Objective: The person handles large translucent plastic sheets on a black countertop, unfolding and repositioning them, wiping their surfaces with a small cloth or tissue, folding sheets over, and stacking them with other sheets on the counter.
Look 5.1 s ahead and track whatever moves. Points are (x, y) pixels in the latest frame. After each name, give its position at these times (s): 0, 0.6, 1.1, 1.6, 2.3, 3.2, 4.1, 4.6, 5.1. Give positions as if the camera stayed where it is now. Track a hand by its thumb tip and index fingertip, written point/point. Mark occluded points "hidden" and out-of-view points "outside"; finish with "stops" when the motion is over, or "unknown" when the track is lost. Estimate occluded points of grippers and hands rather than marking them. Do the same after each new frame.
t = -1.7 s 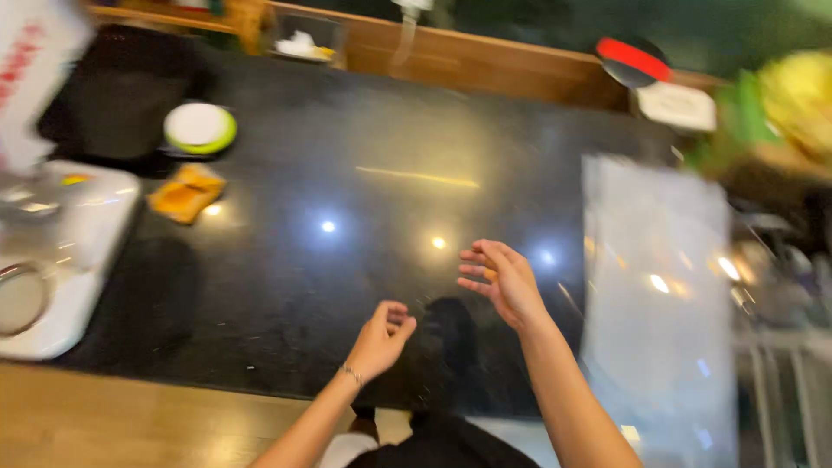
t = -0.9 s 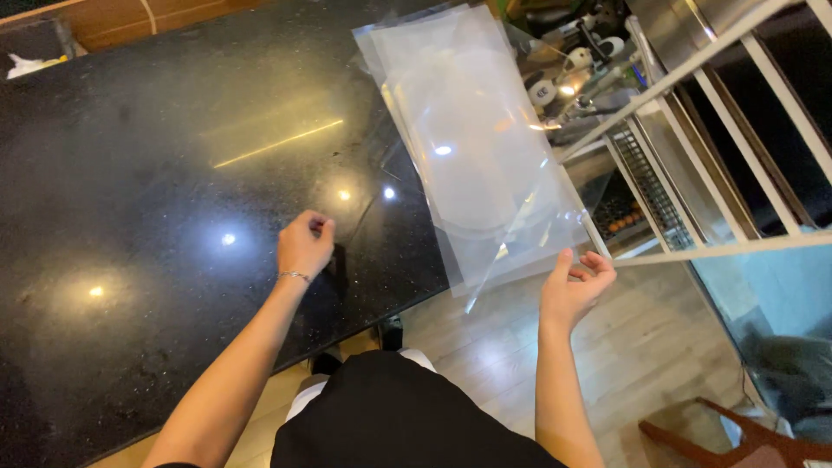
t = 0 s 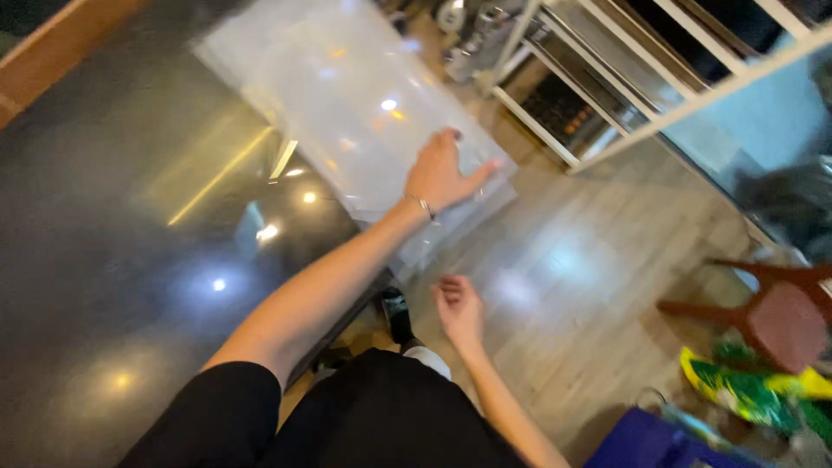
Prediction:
clear plastic sheet: (358, 175) (378, 148) (368, 138) (371, 142) (339, 138) (334, 161) (354, 145) (346, 136) (341, 143)
left hand: (488, 166)/(454, 143) (459, 172)/(457, 171) (466, 174)/(463, 182) (459, 176)/(461, 186) (435, 182)/(433, 190) (442, 194)/(437, 199) (432, 195)/(430, 201) (433, 195)/(430, 198) (453, 171)/(430, 164)
right hand: (432, 288)/(445, 278) (482, 191)/(481, 196) (478, 181)/(473, 184) (475, 184)/(467, 188) (450, 178)/(449, 181) (446, 186)/(441, 191) (439, 191)/(442, 194) (441, 191)/(444, 193) (445, 206)/(445, 205)

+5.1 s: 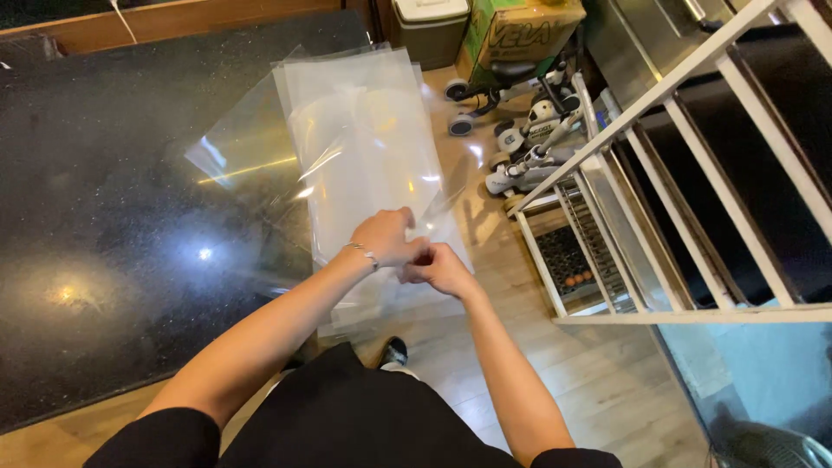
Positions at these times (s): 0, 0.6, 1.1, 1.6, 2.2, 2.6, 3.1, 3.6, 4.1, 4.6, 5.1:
clear plastic sheet: (341, 175) (356, 185) (352, 184) (344, 188) (344, 186) (339, 189) (335, 189) (341, 196) (341, 188) stops
left hand: (423, 240)/(409, 225) (444, 202)/(437, 211) (449, 186)/(446, 196) (458, 207)/(456, 215) (450, 211)/(454, 215) (446, 222)/(451, 221) (445, 228)/(453, 223) (449, 220)/(456, 219) (458, 212)/(458, 216) (455, 217)/(457, 217) (448, 218)/(455, 207)
right hand: (408, 267)/(409, 266) (513, 133)/(524, 142) (490, 163)/(490, 162) (472, 191)/(465, 213) (458, 205)/(461, 222) (453, 206)/(452, 221) (455, 220)/(454, 236) (453, 220)/(448, 235) (472, 215)/(466, 224) (466, 221)/(461, 227) (464, 217)/(462, 231)

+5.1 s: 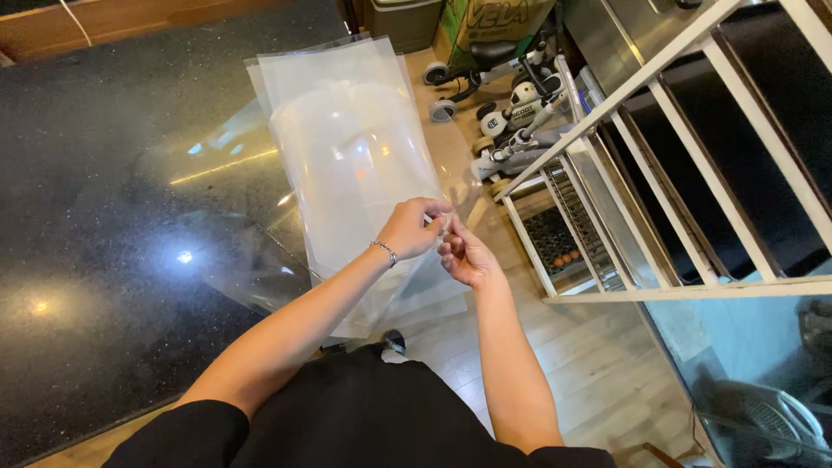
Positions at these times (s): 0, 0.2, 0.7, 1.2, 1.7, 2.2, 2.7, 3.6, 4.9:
clear plastic sheet: (331, 195) (331, 198) (346, 195) (335, 207) (337, 184) (359, 212) (368, 199) (337, 207) (335, 210)
left hand: (441, 220)/(448, 208) (442, 224)/(449, 209) (368, 248)/(363, 227) (272, 288)/(265, 304) (255, 104)/(241, 85) (495, 206)/(438, 192) (467, 201)/(451, 210) (423, 240)/(426, 255) (434, 249)/(432, 272)
right hand: (457, 217)/(456, 230) (456, 216)/(454, 235) (512, 172)/(517, 178) (451, 138)/(458, 132) (396, 288)/(407, 287) (462, 292)/(473, 285) (478, 260)/(477, 270) (434, 246)/(439, 247) (439, 251)/(443, 255)

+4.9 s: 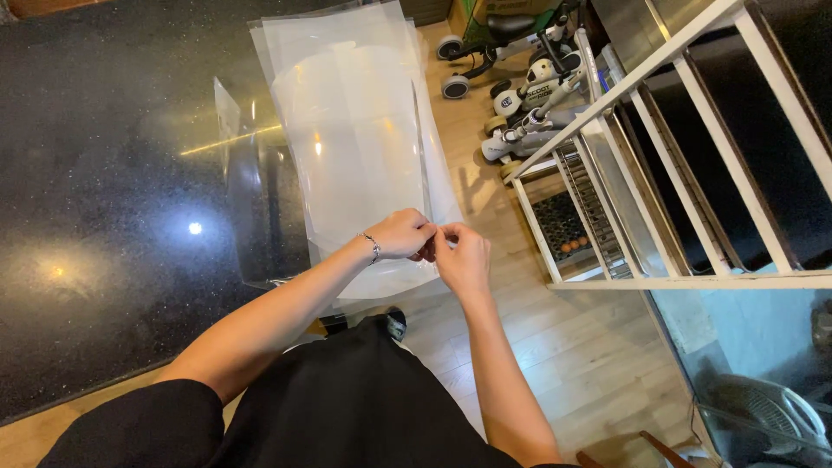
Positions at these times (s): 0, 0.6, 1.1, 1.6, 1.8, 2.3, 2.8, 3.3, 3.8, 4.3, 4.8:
clear plastic sheet: (331, 182) (333, 186) (326, 182) (332, 185) (327, 183) (329, 176) (317, 220) (311, 213) (315, 214) (322, 207) (322, 209)
left hand: (432, 226)/(430, 250) (412, 222)/(410, 231) (407, 220)/(410, 228) (411, 212)/(409, 208) (423, 187)/(399, 184) (389, 137)/(397, 150) (372, 160)/(379, 165) (399, 162)/(404, 171) (406, 163)/(412, 171) (412, 164)/(418, 175) (414, 165)/(420, 177)
right hand: (438, 228)/(441, 233) (429, 223)/(424, 215) (414, 221)/(421, 223) (417, 225)/(419, 235) (417, 216)/(419, 235) (398, 86)/(424, 77) (421, 102)/(423, 99) (408, 154)/(408, 156) (418, 158)/(420, 159) (423, 155)/(426, 154) (423, 166)/(434, 160)

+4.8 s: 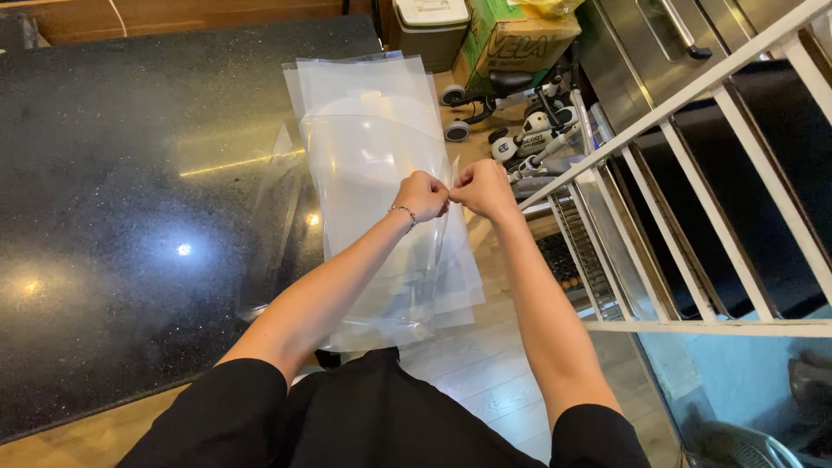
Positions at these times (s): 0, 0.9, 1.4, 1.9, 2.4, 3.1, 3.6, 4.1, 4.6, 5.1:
clear plastic sheet: (354, 227) (355, 223) (353, 225) (349, 230) (369, 232) (213, 200) (176, 239) (138, 192) (184, 185) (177, 175)
left hand: (443, 192)/(448, 204) (447, 180)/(450, 190) (446, 184)/(447, 194) (447, 186)/(441, 195) (348, 159)/(328, 134) (73, 235)/(39, 197) (3, 254)/(29, 262) (8, 229)/(0, 221) (137, 296)/(67, 270) (194, 262)/(185, 251)
right hand: (453, 193)/(462, 189) (456, 184)/(451, 191) (449, 186)/(454, 204) (448, 193)/(451, 209) (458, 186)/(475, 189) (327, 166)/(333, 126) (277, 146)/(300, 164) (259, 152)/(266, 142) (297, 258)/(310, 218) (252, 248)/(241, 235)

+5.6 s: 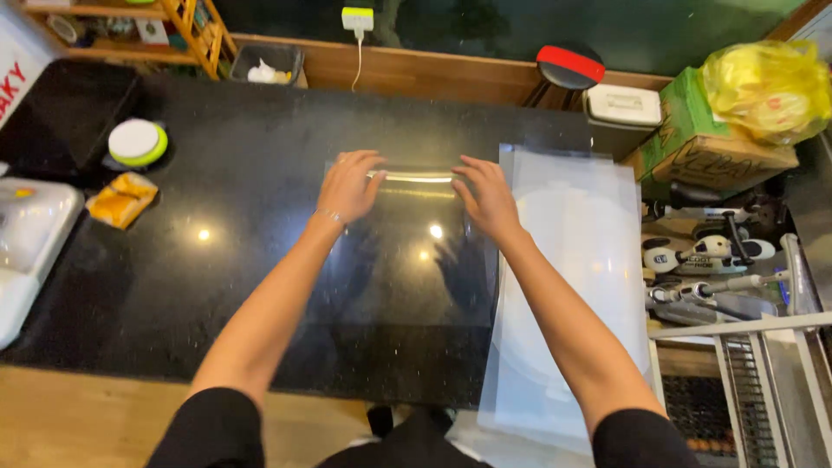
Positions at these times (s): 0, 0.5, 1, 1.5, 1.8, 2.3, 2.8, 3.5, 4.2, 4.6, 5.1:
clear plastic sheet: (406, 244) (407, 253) (403, 252) (403, 255) (363, 245) (311, 244) (314, 244) (205, 144) (53, 80) outside outside
left hand: (384, 177)/(382, 164) (411, 171)/(407, 169) (363, 174)/(354, 177) (313, 338)/(299, 302) (277, 318)/(269, 300) (245, 339)/(211, 310) (267, 340)/(244, 315) (188, 230)/(166, 212) (89, 172)/(57, 171) (128, 202)/(118, 201) (15, 103)/outside
right hand: (454, 187)/(454, 173) (436, 172)/(443, 171) (455, 162)/(460, 169) (499, 299)/(492, 282) (443, 296)/(450, 272) (402, 291)/(413, 269) (404, 287)/(412, 268) (304, 173)/(324, 165) (166, 140)/(196, 130) (193, 164)/(218, 151) (147, 182)/(167, 168)

